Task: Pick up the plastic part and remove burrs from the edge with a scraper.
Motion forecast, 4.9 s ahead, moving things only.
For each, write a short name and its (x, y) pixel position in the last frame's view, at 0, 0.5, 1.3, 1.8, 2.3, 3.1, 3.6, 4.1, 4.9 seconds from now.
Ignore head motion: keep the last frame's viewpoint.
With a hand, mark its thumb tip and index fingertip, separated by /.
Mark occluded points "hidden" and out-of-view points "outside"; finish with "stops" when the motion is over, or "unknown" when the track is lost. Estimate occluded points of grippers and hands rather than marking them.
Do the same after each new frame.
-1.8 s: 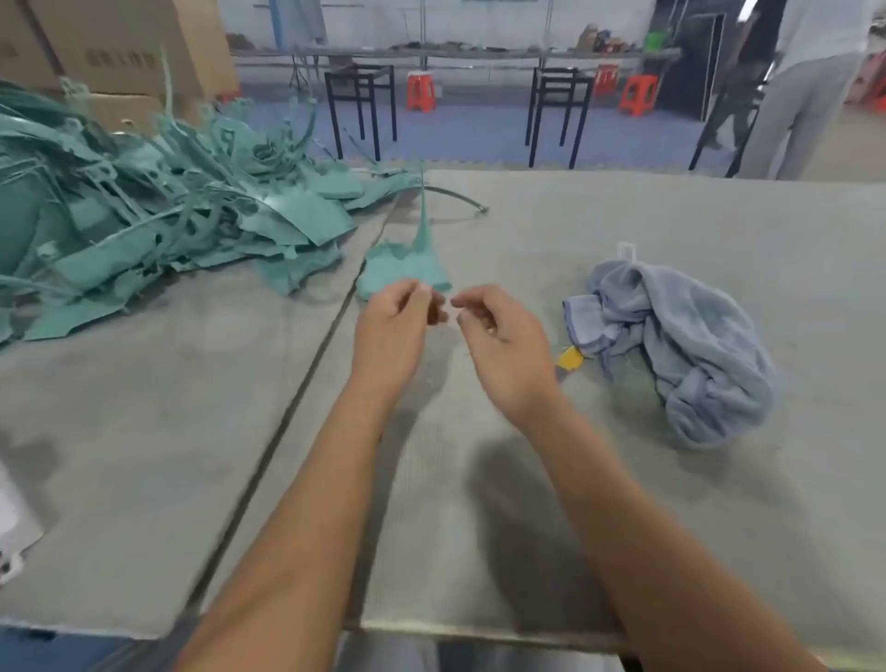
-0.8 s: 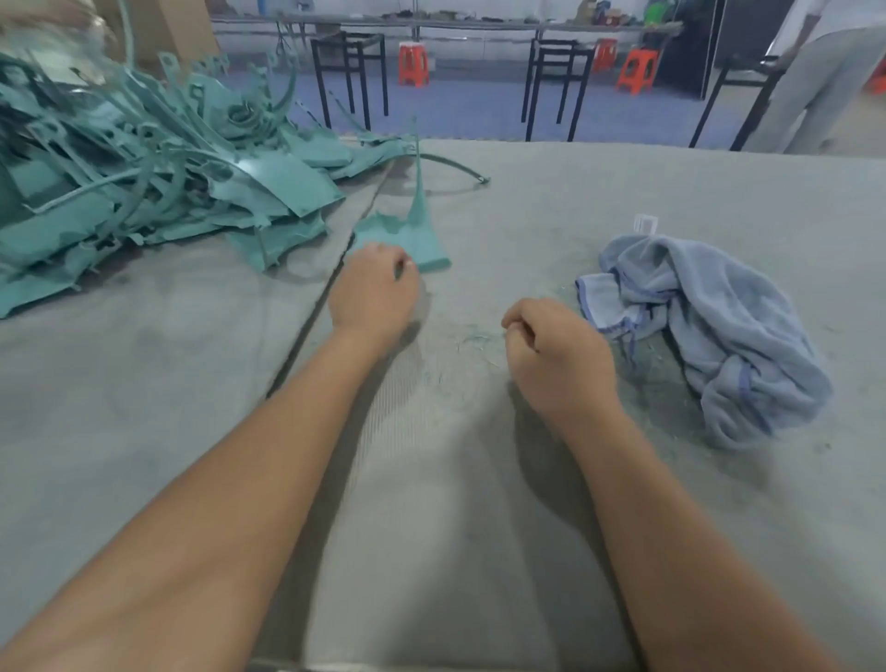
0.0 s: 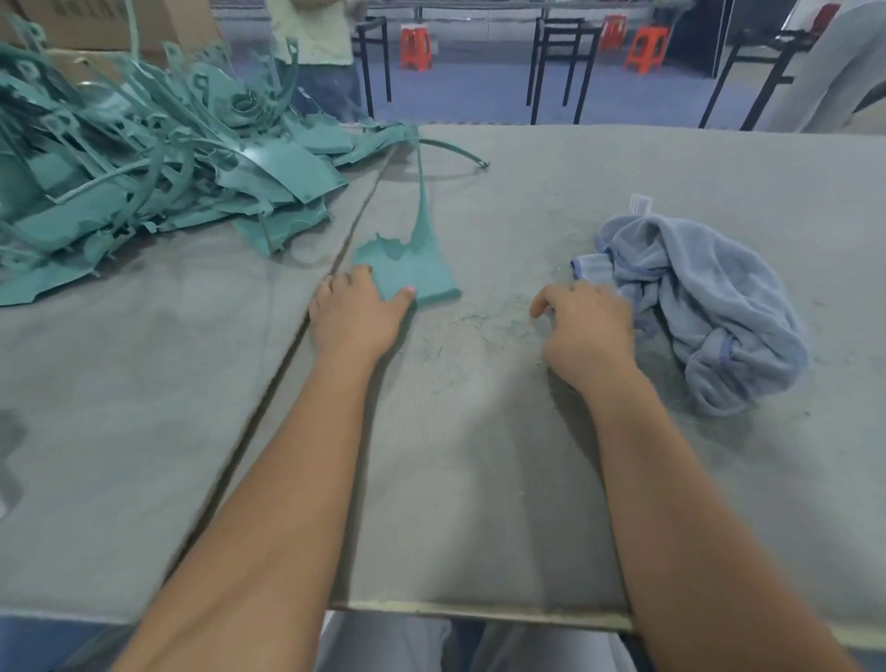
teal plastic part with long curved arm: (410, 267) (396, 267) (441, 262) (451, 323) (443, 255) (464, 239) (442, 231) (455, 234) (448, 234)
yellow-handled scraper knife: hidden (563, 312) (550, 265) (539, 269) (554, 244) (459, 306) (502, 285) (555, 260) (470, 302)
left hand: (405, 285)/(363, 269) (371, 267)/(320, 239) (426, 277)/(428, 276) (436, 294)/(429, 284) (404, 276)/(405, 263) (429, 269)/(446, 260) (410, 261)/(422, 245) (440, 265)/(436, 243) (421, 267)/(432, 253)
right hand: (564, 325)/(534, 306) (581, 306)/(577, 302) (532, 272)/(531, 292) (485, 293)/(514, 287) (553, 250)/(522, 265) (466, 308)/(467, 331) (512, 267)/(474, 296) (567, 240)/(525, 265) (473, 306)/(469, 319)

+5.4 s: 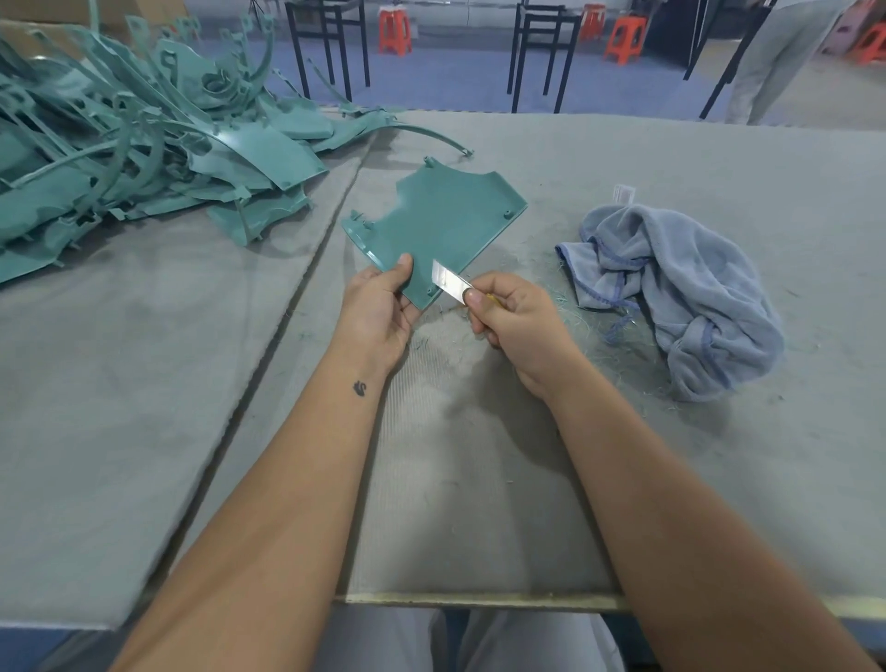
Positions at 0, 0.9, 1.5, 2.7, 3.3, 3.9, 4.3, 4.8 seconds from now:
teal plastic part with long curved arm: (439, 226) (426, 240) (427, 240) (439, 238) (427, 237) stops
yellow-handled scraper knife: (464, 291) (466, 285) (526, 260) (512, 265) (523, 267) (513, 269) (499, 274) (504, 271)
left hand: (410, 260)/(419, 247) (393, 265)/(396, 245) (390, 269)/(400, 258) (410, 265)/(414, 244) (399, 264)/(398, 242) stops
right hand: (467, 294)/(463, 304) (475, 290)/(471, 299) (526, 266)/(519, 272) (514, 269)/(505, 273) (524, 276)/(516, 280) (516, 280)/(506, 284) (501, 283)/(491, 286) (501, 281)/(493, 287)

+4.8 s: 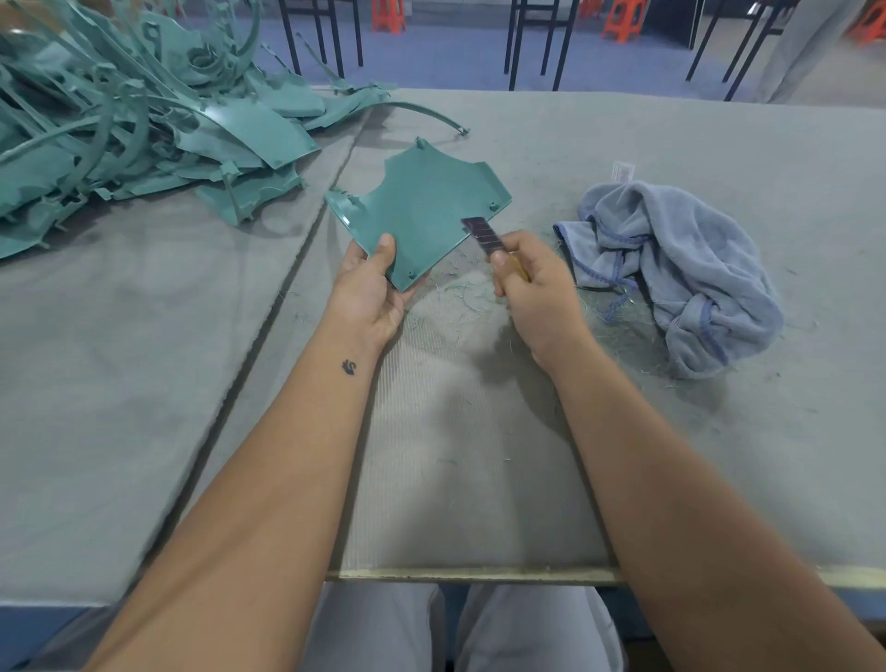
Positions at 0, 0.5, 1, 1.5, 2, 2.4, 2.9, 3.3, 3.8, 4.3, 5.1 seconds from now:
teal plastic part with long curved arm: (419, 209) (418, 208) (418, 207) (415, 207) (432, 224) (421, 207) (416, 211) (412, 203) (404, 201) (436, 196) (435, 221)
yellow-handled scraper knife: (496, 248) (478, 265) (481, 261) (466, 282) (531, 232) (532, 233) (522, 242) (512, 242) (512, 246) (437, 290) (549, 237)
left hand: (390, 239)/(390, 217) (390, 241)/(391, 215) (389, 239)/(391, 214) (387, 241)/(388, 219) (435, 261)/(429, 224) (428, 249)/(420, 214) (423, 252)/(415, 215) (417, 245)/(407, 211) (398, 231)/(400, 207) (411, 227)/(425, 207) (412, 243)/(413, 215)
right hand: (494, 258)/(485, 264) (479, 270)/(471, 277) (482, 269)/(476, 278) (464, 286)/(455, 291) (535, 237)/(525, 247) (534, 242)/(520, 242) (527, 253)/(513, 259) (517, 252)/(504, 261) (522, 228)/(491, 250) (444, 290)/(446, 299) (541, 230)/(539, 237)

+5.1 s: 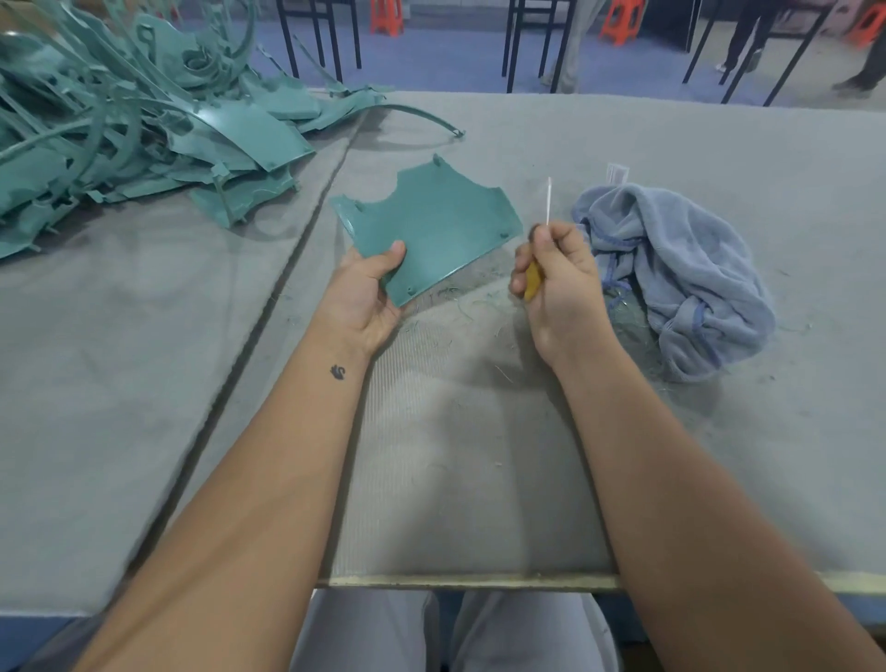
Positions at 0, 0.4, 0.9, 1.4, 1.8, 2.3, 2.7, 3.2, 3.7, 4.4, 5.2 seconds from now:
teal plastic part with long curved arm: (428, 226) (396, 213) (436, 246) (448, 243) (438, 240) (394, 215) (393, 212) (422, 220) (430, 221) (441, 230) (432, 270)
yellow-handled scraper knife: (543, 242) (532, 233) (481, 255) (518, 240) (518, 238) (507, 247) (484, 251) (460, 254) (446, 248) (521, 233) (509, 238)
left hand: (405, 248)/(406, 220) (382, 218)/(382, 182) (429, 287)/(448, 251) (398, 238)/(351, 215) (429, 246)/(434, 237) (416, 237)/(411, 228) (422, 232)/(418, 226) (426, 232)/(428, 230) (422, 242)/(436, 236) (410, 251)/(418, 250) (364, 277)/(403, 246)
right hand: (534, 235)/(532, 242) (531, 236)/(518, 239) (481, 254)/(473, 253) (520, 241)/(507, 239) (518, 236)/(506, 236) (512, 225)/(469, 247) (490, 232)/(459, 258) (461, 244)/(456, 261) (455, 252)/(453, 268) (519, 231)/(511, 241) (513, 226)/(505, 236)

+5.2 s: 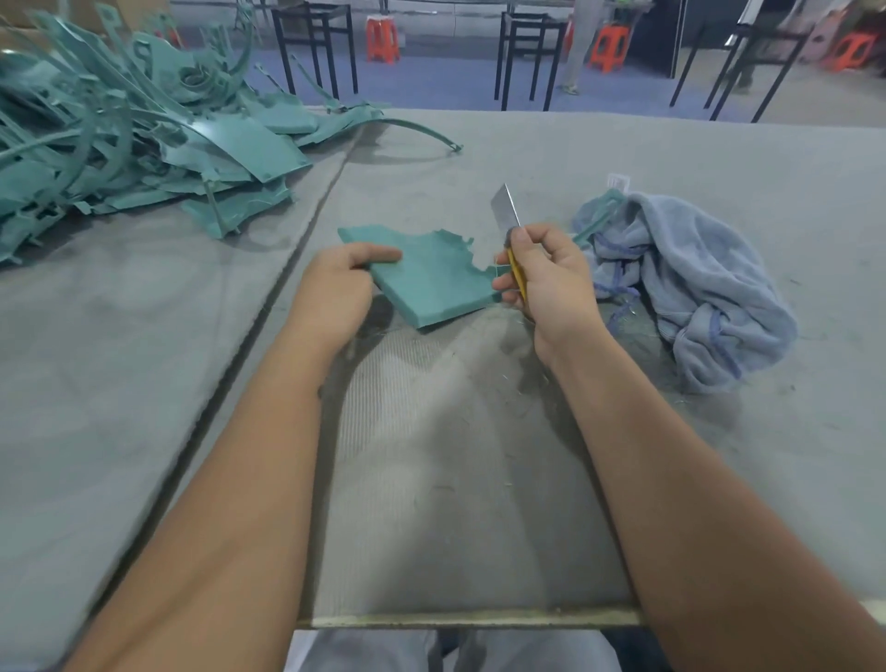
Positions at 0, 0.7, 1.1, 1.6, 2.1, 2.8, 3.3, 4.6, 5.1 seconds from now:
teal plastic part with long curved arm: (433, 277) (428, 227) (436, 242) (417, 228) (415, 232) (402, 242) (440, 264) (408, 248) (414, 248)
yellow-handled scraper knife: (514, 242) (534, 213) (498, 228) (451, 232) (445, 231) (498, 229) (538, 226) (480, 230) (497, 226)
left hand: (361, 285)/(402, 253) (402, 235)/(395, 243) (439, 245)/(439, 231) (418, 224)/(424, 224) (419, 227)/(422, 232) (384, 209)/(370, 253) (437, 266)/(436, 253) (394, 224)/(380, 206) (396, 223)/(385, 205)
right hand: (517, 231)/(509, 240) (536, 221)/(521, 227) (496, 235)/(477, 248) (493, 286)/(481, 269) (492, 283)/(478, 267) (521, 264)/(504, 255) (532, 222)/(505, 224) (484, 240)/(481, 273) (505, 235)/(499, 267)

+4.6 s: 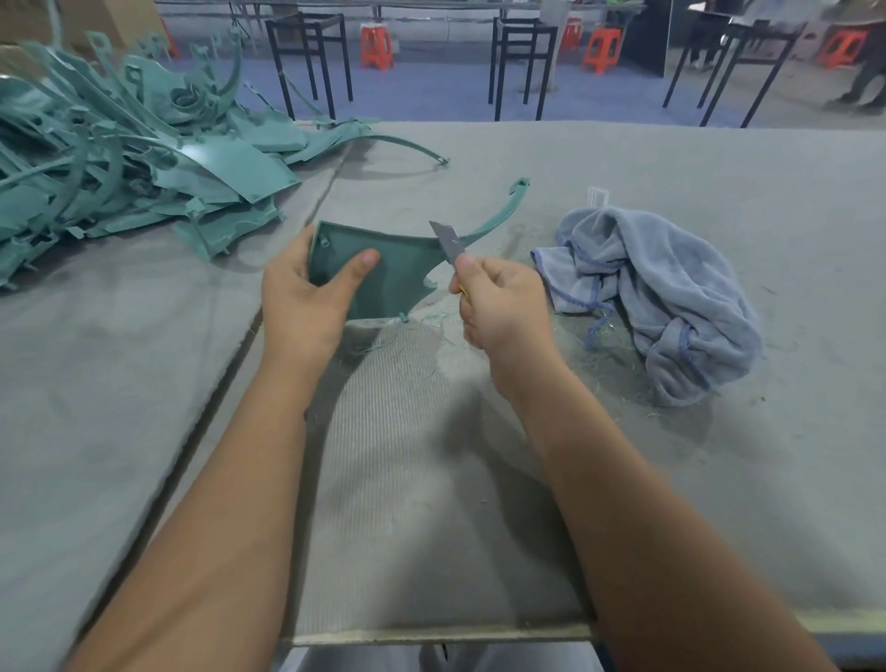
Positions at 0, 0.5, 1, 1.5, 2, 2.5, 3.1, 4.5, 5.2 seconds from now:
teal plastic part with long curved arm: (388, 272) (393, 272) (394, 273) (398, 269) (400, 271) (404, 270) (401, 263) (400, 275) (336, 274)
yellow-handled scraper knife: (455, 254) (472, 249) (473, 254) (487, 258) (459, 264) (468, 271) (442, 246) (504, 246) (498, 242)
left hand: (373, 250)/(360, 232) (375, 249)/(363, 232) (379, 256)/(365, 255) (381, 256)/(360, 269) (384, 259)/(367, 268) (388, 263)/(368, 272) (388, 262)/(391, 252) (384, 286)/(384, 276) (281, 207)/(290, 221)
right hand: (461, 261)/(457, 295) (481, 257)/(475, 289) (482, 263)/(476, 294) (491, 263)/(481, 287) (461, 273)/(460, 296) (471, 268)/(471, 285) (451, 252)/(444, 292) (516, 248)/(519, 279) (484, 243)/(496, 264)

